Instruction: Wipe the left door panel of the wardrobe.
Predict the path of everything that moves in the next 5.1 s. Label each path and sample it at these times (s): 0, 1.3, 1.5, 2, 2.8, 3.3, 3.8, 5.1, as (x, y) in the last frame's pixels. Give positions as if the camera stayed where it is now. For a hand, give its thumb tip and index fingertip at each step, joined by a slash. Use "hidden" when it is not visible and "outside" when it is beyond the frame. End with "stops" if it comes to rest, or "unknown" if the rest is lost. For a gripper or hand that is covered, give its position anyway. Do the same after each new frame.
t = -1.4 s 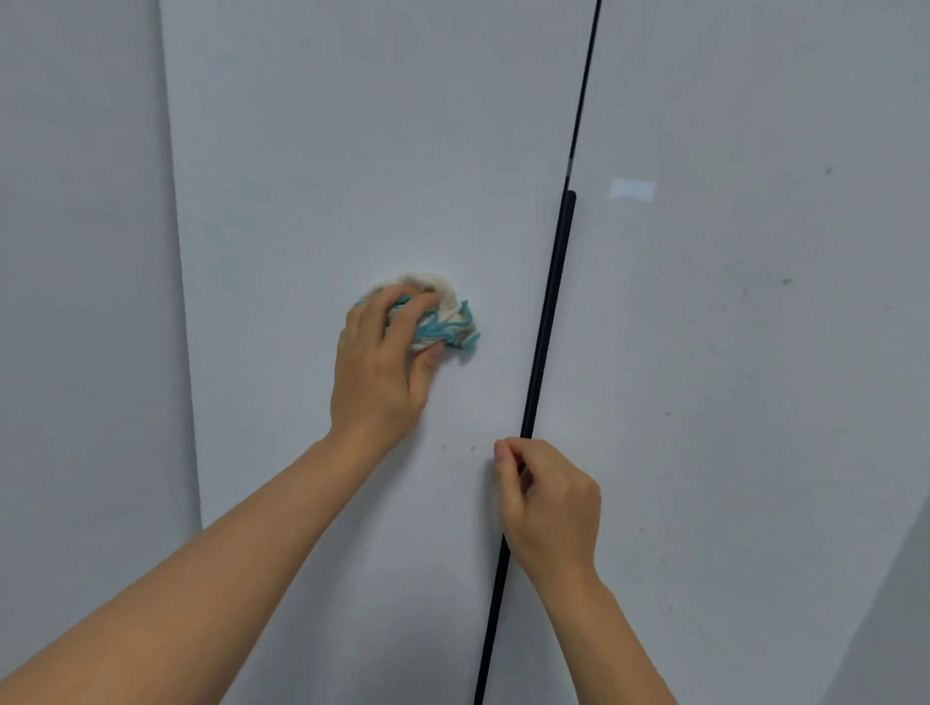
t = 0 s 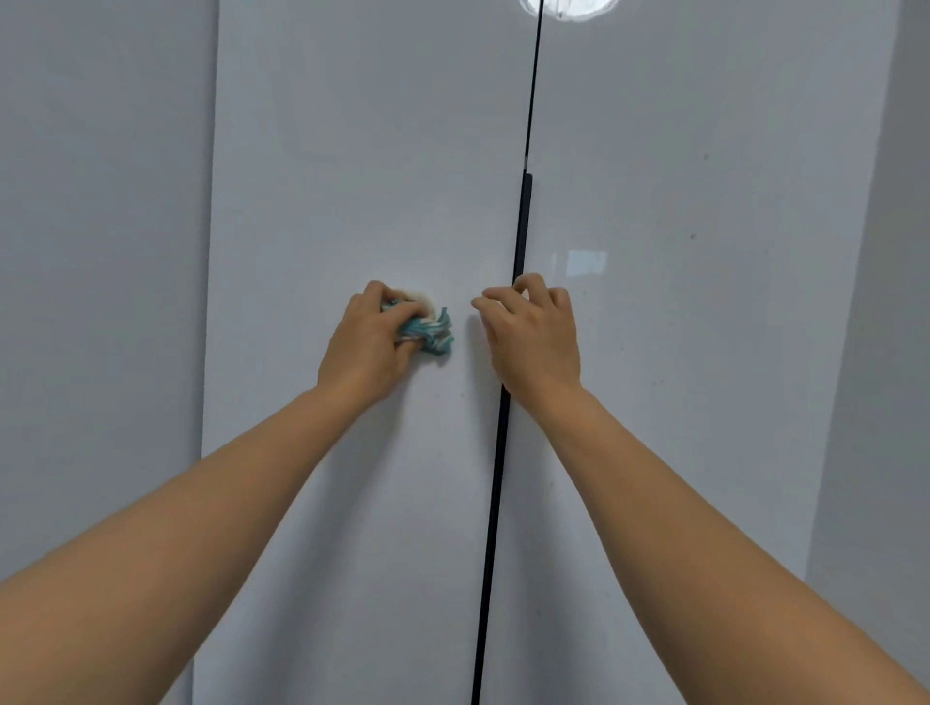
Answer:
white cloth with blue trim: (421, 326) (426, 490) (385, 468) (353, 479) (274, 505) (254, 291) (230, 511) (420, 581)
left hand: (412, 342)/(421, 311) (409, 491)/(434, 484) (351, 473)/(390, 466) (330, 507)/(364, 482) (257, 535)/(286, 503) (239, 304)/(255, 290) (223, 549)/(243, 516) (424, 589)/(428, 567)
right hand: (511, 327)/(488, 310) (473, 360)/(486, 312) (466, 366)/(477, 317) (410, 441)/(417, 377) (390, 439)/(419, 376) (394, 439)/(419, 374) (390, 437)/(419, 376) (484, 543)/(483, 560)

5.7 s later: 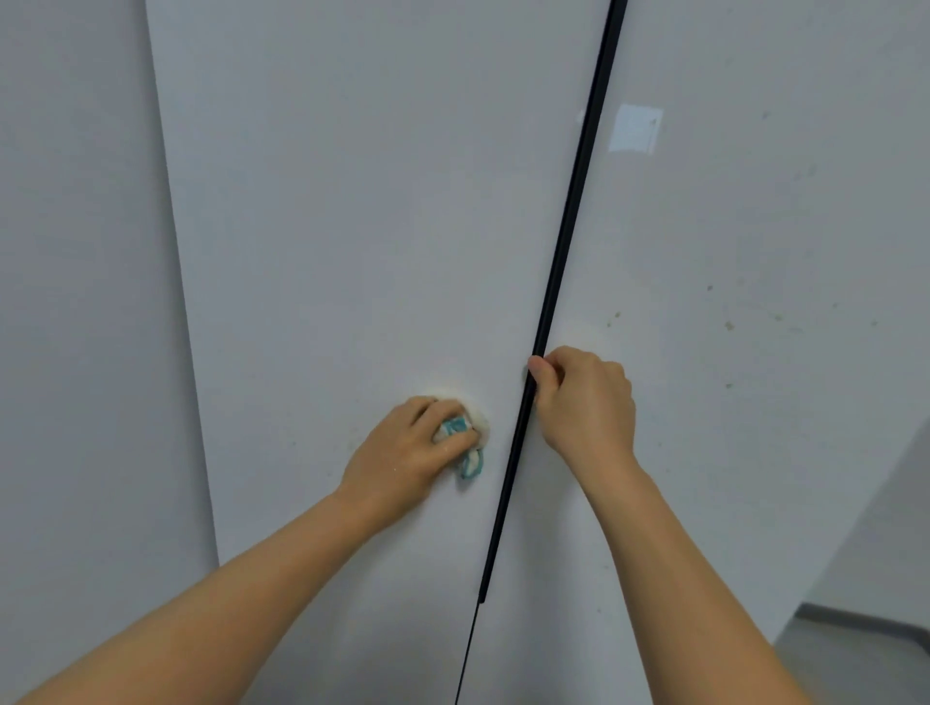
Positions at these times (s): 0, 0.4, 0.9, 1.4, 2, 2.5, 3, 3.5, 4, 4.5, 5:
white cloth with blue trim: (462, 438) (500, 441) (481, 388) (317, 369) (346, 430) (310, 386) (231, 379) (234, 493) (205, 502) (266, 449) (286, 468)
left hand: (441, 447)/(468, 432) (486, 448)/(507, 422) (471, 409)/(490, 379) (324, 398)/(330, 368) (288, 440)/(329, 418) (191, 559)/(219, 570) (246, 581)/(202, 543) (240, 580)/(211, 540) (239, 598)/(205, 541) (254, 585)/(203, 540) (263, 589)/(214, 540)
right hand: (540, 353)/(545, 385) (542, 352)/(542, 387) (544, 354)/(543, 386) (545, 353)/(543, 382) (355, 480)/(351, 429) (332, 379)/(317, 361) (237, 372)/(225, 358) (246, 472)/(242, 477) (226, 482)/(216, 483) (282, 451)/(266, 443) (306, 467)/(284, 452)

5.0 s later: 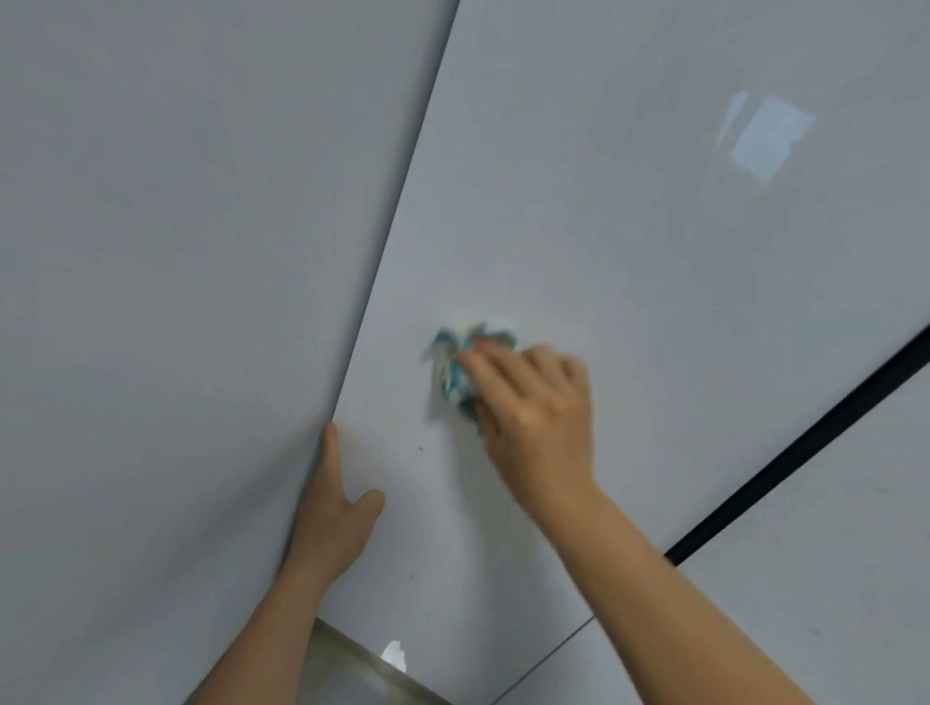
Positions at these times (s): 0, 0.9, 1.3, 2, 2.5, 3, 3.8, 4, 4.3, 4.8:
white cloth with blue trim: (465, 369) (575, 359) (508, 443) (624, 386) (612, 433) (605, 518) (671, 471) (671, 489) (628, 569) (673, 510)
left hand: (371, 497)/(327, 422) (372, 493)/(326, 427) (375, 496)/(333, 427) (376, 503)/(336, 430) (378, 506)/(342, 434) (443, 496)/(448, 450) (665, 481)/(669, 444) (670, 509)/(684, 478) (615, 580)/(638, 564) (661, 515)/(680, 497)
right hand: (488, 376)/(470, 349) (616, 359)/(600, 328) (549, 433)/(526, 415) (671, 400)/(655, 362) (652, 437)/(645, 410) (636, 535)/(640, 497) (643, 662)/(640, 639) (671, 610)/(667, 593) (656, 587)/(651, 581) (656, 578)/(646, 575)

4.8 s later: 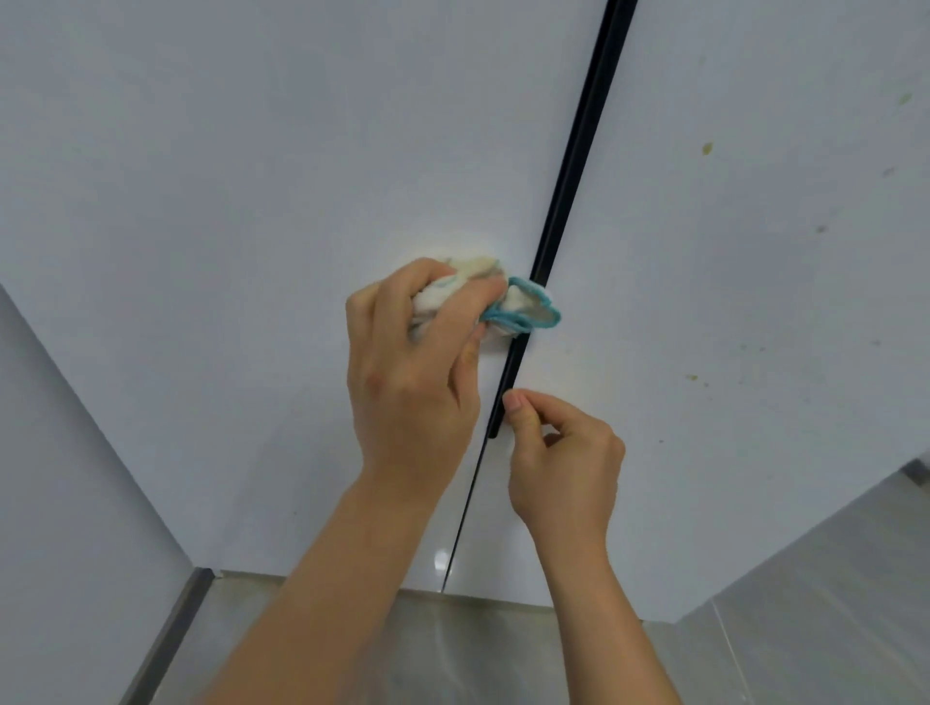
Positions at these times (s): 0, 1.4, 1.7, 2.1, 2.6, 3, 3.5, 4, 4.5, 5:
white cloth with blue trim: (480, 298) (124, 363) (335, 391) (99, 384) (442, 455) (275, 433) (306, 448) (315, 444) (125, 327) (139, 451)
left hand: (469, 311)/(482, 278) (166, 364)/(113, 356) (344, 404)/(320, 373) (138, 392)/(85, 375) (426, 478)/(435, 442) (281, 452)/(256, 410) (336, 456)/(301, 440) (326, 462)/(309, 421) (128, 353)/(93, 312) (156, 460)/(134, 444)
right hand: (516, 394)/(506, 395) (512, 394)/(499, 399) (515, 397)/(500, 403) (510, 395)/(505, 392) (513, 395)/(496, 399) (514, 395)/(507, 389) (517, 395)/(501, 390) (353, 441)/(357, 377) (348, 456)/(354, 347) (335, 453)/(356, 347)

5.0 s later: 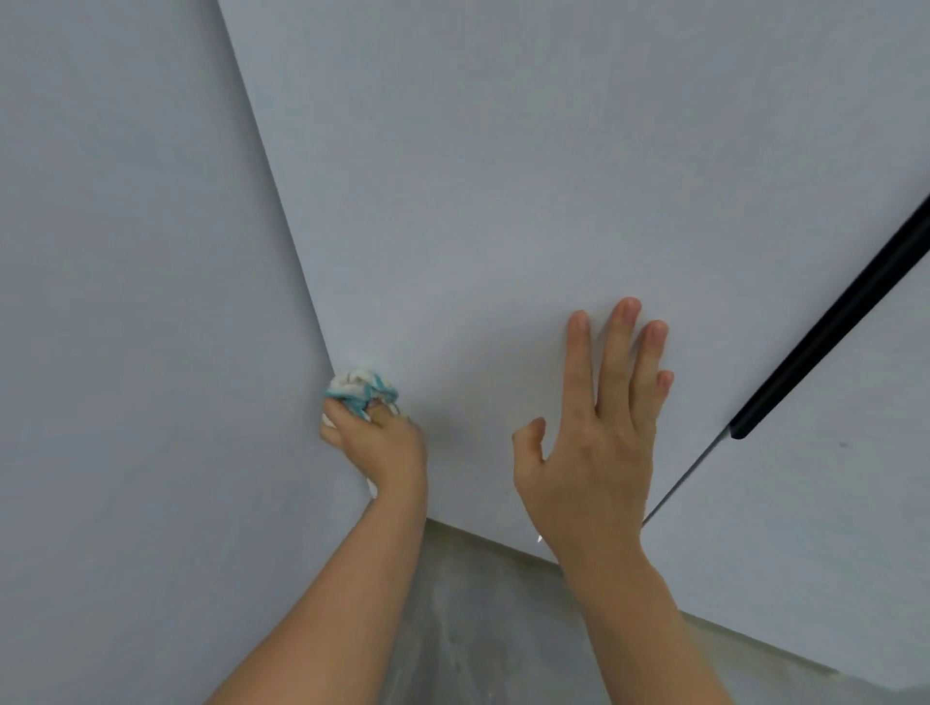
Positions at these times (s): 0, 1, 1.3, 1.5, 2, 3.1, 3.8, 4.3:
white cloth with blue trim: (360, 394) (418, 468) (518, 474) (498, 467) (400, 466) (470, 471) (550, 530) (453, 493)
left hand: (374, 404)/(356, 388) (419, 458)/(405, 457) (520, 468)/(507, 465) (497, 464)/(490, 465) (405, 447)/(389, 465) (465, 463)/(458, 469) (538, 512)/(539, 518) (447, 492)/(438, 505)
right hand: (552, 424)/(600, 317) (550, 570)/(545, 570) (583, 565)/(577, 581) (610, 535)/(603, 582) (627, 504)/(617, 548) (641, 497)/(636, 546) (641, 499)/(634, 547) (641, 503)/(626, 541)

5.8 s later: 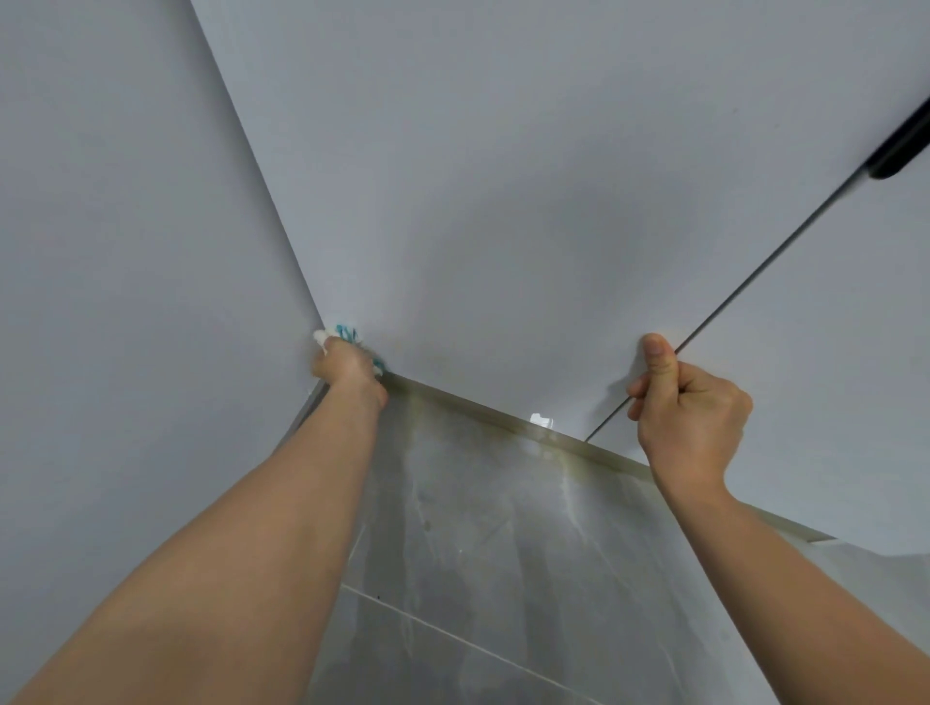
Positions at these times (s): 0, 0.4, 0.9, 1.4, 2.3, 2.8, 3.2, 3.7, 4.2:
white cloth with blue trim: (346, 346) (372, 357) (545, 422) (530, 380) (391, 279) outside (316, 195) (360, 268) (359, 331)
left hand: (320, 330)/(357, 329) (365, 358)/(380, 353) (533, 411)/(559, 415) (502, 346)/(526, 350) (364, 245)/(369, 271) outside (290, 138)/(302, 176) (402, 246)/(387, 273) (365, 294)/(339, 311)
right hand: (664, 331)/(631, 388) (660, 331)/(628, 391) (660, 330)/(630, 392) (665, 328)/(637, 399) (588, 378)/(570, 413) (780, 150)/(669, 215) (781, 140)/(683, 221) (775, 146)/(690, 235) (769, 153)/(691, 240)

